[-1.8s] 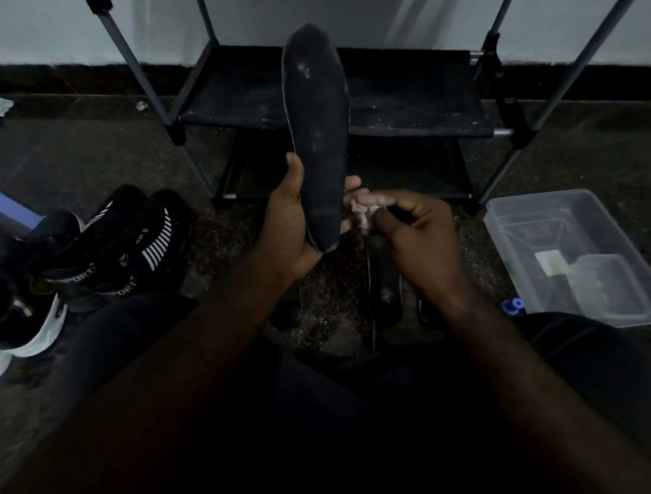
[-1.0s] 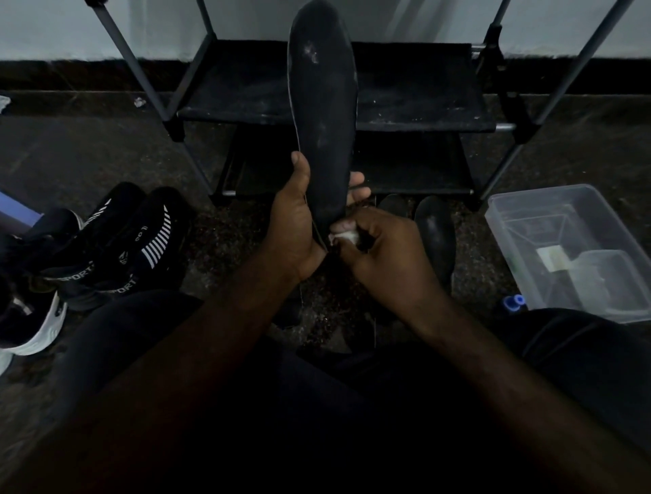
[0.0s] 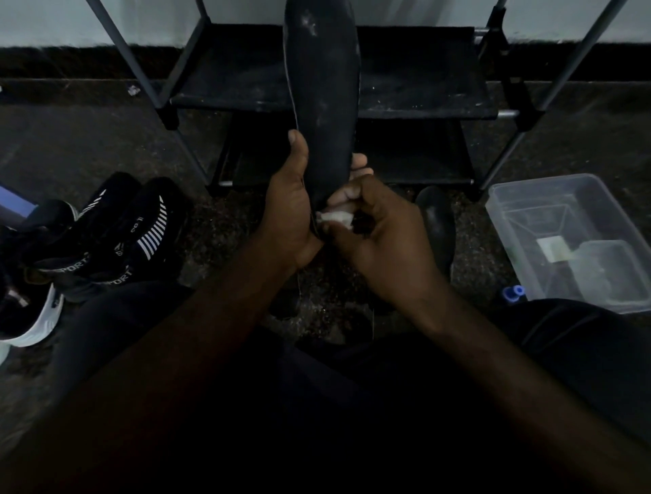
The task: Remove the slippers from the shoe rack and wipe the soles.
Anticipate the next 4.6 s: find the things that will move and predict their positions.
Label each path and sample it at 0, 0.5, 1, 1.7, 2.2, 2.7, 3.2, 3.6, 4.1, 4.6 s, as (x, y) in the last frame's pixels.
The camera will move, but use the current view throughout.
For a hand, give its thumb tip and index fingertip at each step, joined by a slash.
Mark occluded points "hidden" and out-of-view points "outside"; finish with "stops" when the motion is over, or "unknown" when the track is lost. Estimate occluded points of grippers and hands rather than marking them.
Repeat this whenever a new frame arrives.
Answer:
black insole: (325, 107) (337, 112) (342, 120) (344, 117) (340, 124) (343, 127) (348, 135) (353, 145) (354, 142) (363, 147)
small crumpled white wipe: (335, 218) (341, 211) (339, 225) (355, 207) (340, 219) (340, 221) (345, 215) (348, 217) (347, 214) (356, 202)
left hand: (299, 137)/(371, 169) (306, 144)/(371, 168) (310, 149)/(372, 173) (315, 149)/(379, 177) (317, 152)/(378, 177) (317, 155)/(376, 175) (320, 162)/(368, 176) (318, 165)/(368, 170) (303, 161)/(360, 165) (310, 163)/(370, 173)
right hand: (327, 219)/(331, 202) (336, 211)/(332, 207) (331, 227)/(329, 222) (350, 211)/(349, 211) (331, 219)/(335, 220) (336, 219)/(332, 216) (338, 217)/(336, 214) (338, 219)/(338, 216) (338, 215)/(338, 210) (348, 200)/(346, 198)

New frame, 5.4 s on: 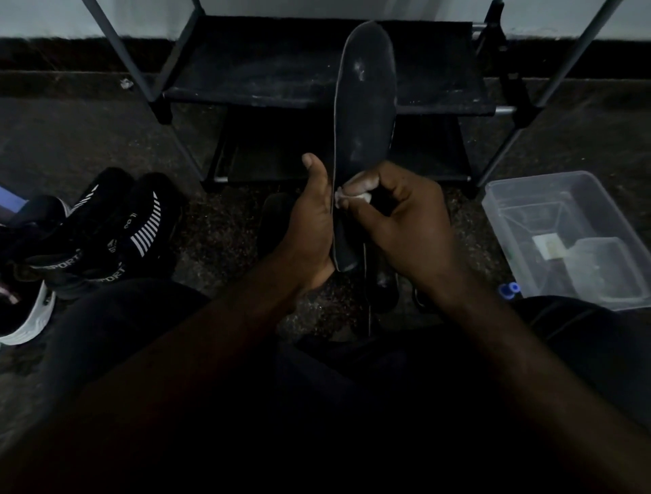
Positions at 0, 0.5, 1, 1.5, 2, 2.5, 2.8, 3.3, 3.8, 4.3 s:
black insole: (362, 144) (364, 147) (351, 141) (337, 131) (342, 141) (332, 144) (332, 144) (331, 146) (335, 151) (343, 148)
small crumpled white wipe: (352, 198) (353, 198) (342, 217) (361, 193) (348, 206) (364, 194) (361, 202) (342, 221) (353, 202) (362, 195)
left hand: (306, 159)/(364, 171) (311, 159)/(364, 174) (347, 161)/(373, 178) (320, 164)/(362, 180) (327, 166)/(367, 181) (320, 168)/(361, 181) (318, 165)/(355, 179) (316, 168)/(358, 188) (320, 167)/(355, 184) (325, 169)/(357, 180)
right hand: (345, 199)/(345, 198) (347, 199)/(347, 198) (336, 220)/(332, 214) (353, 189)/(358, 186) (346, 207)/(347, 200) (360, 197)/(358, 171) (355, 200)/(356, 191) (339, 216)/(336, 211) (350, 200)/(348, 192) (363, 197)/(361, 191)

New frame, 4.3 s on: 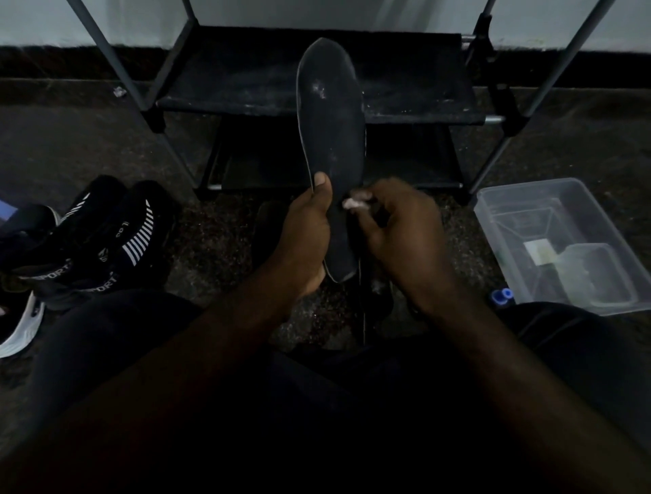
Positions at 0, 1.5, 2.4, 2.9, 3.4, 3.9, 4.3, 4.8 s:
black insole: (336, 158) (320, 150) (318, 166) (336, 175) (328, 191) (337, 184) (343, 195) (331, 183)
small crumpled white wipe: (355, 204) (346, 219) (324, 236) (338, 215) (322, 249) (329, 228) (335, 224) (329, 232)
left hand: (318, 179)/(350, 189) (304, 171)/(339, 180) (306, 146)/(357, 174) (287, 160)/(361, 186) (276, 161)/(350, 188) (283, 166)/(355, 188) (297, 176)/(362, 202) (280, 166)/(357, 198)
right hand: (356, 206)/(354, 200) (344, 225)/(335, 217) (322, 236)/(317, 224) (339, 215)/(330, 207) (323, 241)/(314, 241) (333, 222)/(321, 220) (339, 219)/(328, 214) (326, 233)/(315, 225)

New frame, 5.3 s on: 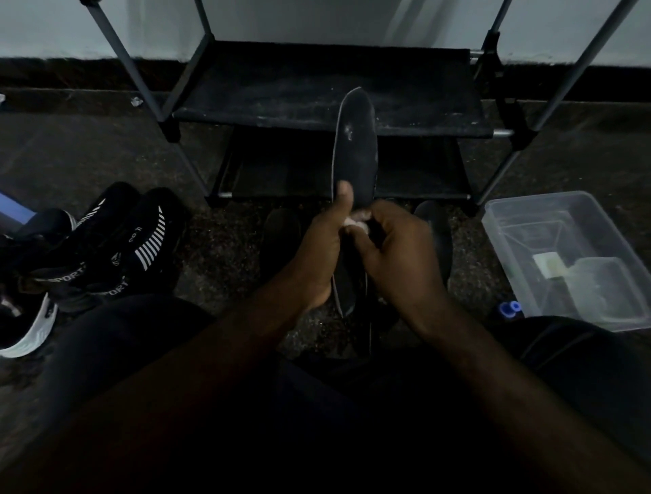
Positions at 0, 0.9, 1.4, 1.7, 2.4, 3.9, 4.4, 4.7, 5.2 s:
black insole: (356, 197) (337, 189) (324, 185) (321, 183) (345, 194) (353, 190) (355, 196) (360, 194) (361, 195)
small crumpled white wipe: (355, 223) (343, 240) (364, 224) (351, 234) (359, 222) (373, 207) (345, 227) (360, 213) (347, 217)
left hand: (342, 187)/(382, 216) (313, 181)/(372, 214) (300, 175)/(364, 206) (297, 172)/(362, 199) (316, 181)/(369, 209) (320, 181)/(375, 203) (322, 183)/(376, 211) (324, 185)/(382, 208) (327, 184)/(381, 207)
right hand: (351, 222)/(348, 220) (335, 242)/(332, 238) (356, 223)/(360, 226) (343, 232)/(347, 236) (351, 221)/(351, 219) (369, 206)/(369, 205) (341, 230)/(334, 223) (354, 215)/(351, 212) (342, 224)/(337, 214)

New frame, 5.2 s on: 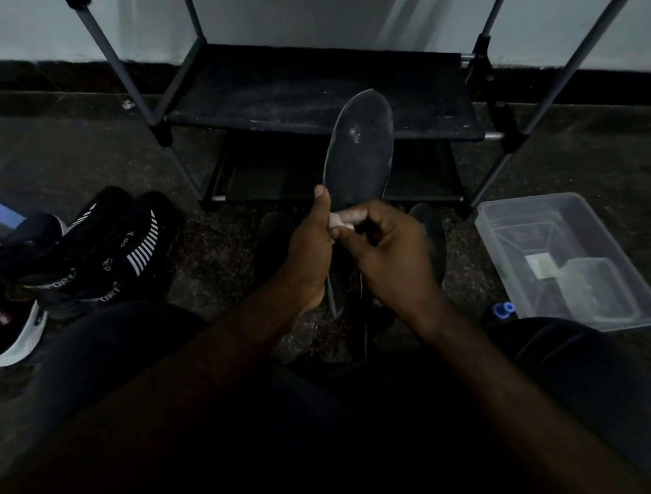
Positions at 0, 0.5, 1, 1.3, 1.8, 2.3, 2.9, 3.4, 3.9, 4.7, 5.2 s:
black insole: (355, 199) (353, 194) (352, 195) (357, 197) (350, 191) (347, 186) (337, 189) (336, 192) (331, 197) (335, 201) (313, 206)
small crumpled white wipe: (341, 221) (364, 208) (339, 223) (344, 221) (353, 212) (379, 199) (335, 240) (354, 210) (353, 220) (361, 211) (338, 224)
left hand: (321, 188)/(375, 210) (324, 187)/(371, 201) (322, 189)/(370, 211) (324, 189)/(369, 213) (319, 185)/(358, 200) (312, 176)/(358, 194) (307, 183)/(340, 195) (307, 185)/(337, 195) (309, 180)/(331, 193) (316, 170)/(352, 174) (297, 158)/(345, 173)
right hand: (336, 228)/(332, 218) (361, 206)/(360, 203) (332, 226)/(327, 218) (338, 222)/(333, 215) (350, 212)/(350, 212) (377, 198)/(377, 197) (336, 239)/(332, 231) (355, 212)/(354, 209) (353, 221)/(351, 219) (365, 214)/(355, 196) (334, 227)/(331, 211)

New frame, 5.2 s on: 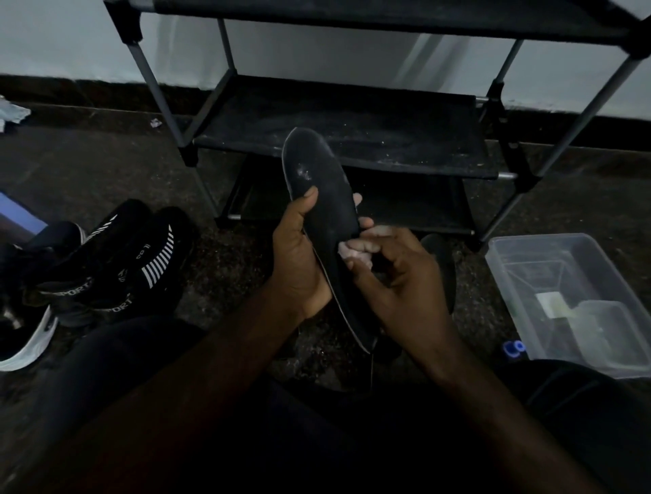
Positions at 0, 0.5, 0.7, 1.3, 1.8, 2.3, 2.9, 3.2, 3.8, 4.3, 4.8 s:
black insole: (332, 234) (337, 242) (343, 243) (348, 246) (349, 249) (354, 252) (347, 247) (345, 248) (357, 252) (350, 247) (342, 241)
small crumpled white wipe: (355, 254) (336, 271) (356, 252) (363, 245) (344, 263) (363, 246) (342, 261) (343, 264) (361, 249) (360, 249) (364, 245)
left hand: (320, 190)/(363, 204) (294, 190)/(368, 216) (302, 189)/(371, 212) (303, 198)/(372, 214) (309, 202)/(369, 222) (314, 203)/(372, 216) (328, 207)/(382, 235) (313, 206)/(374, 232) (326, 211)/(377, 227) (324, 199)/(375, 213) (335, 201)/(370, 218)
right hand: (351, 256)/(349, 241) (337, 274)/(326, 264) (360, 255)/(351, 248) (365, 252)/(357, 242) (348, 264)/(337, 257) (369, 249)/(362, 243) (350, 268)/(340, 260) (350, 275)/(339, 265) (364, 255)/(355, 247) (362, 254)/(355, 248) (367, 251)/(361, 241)

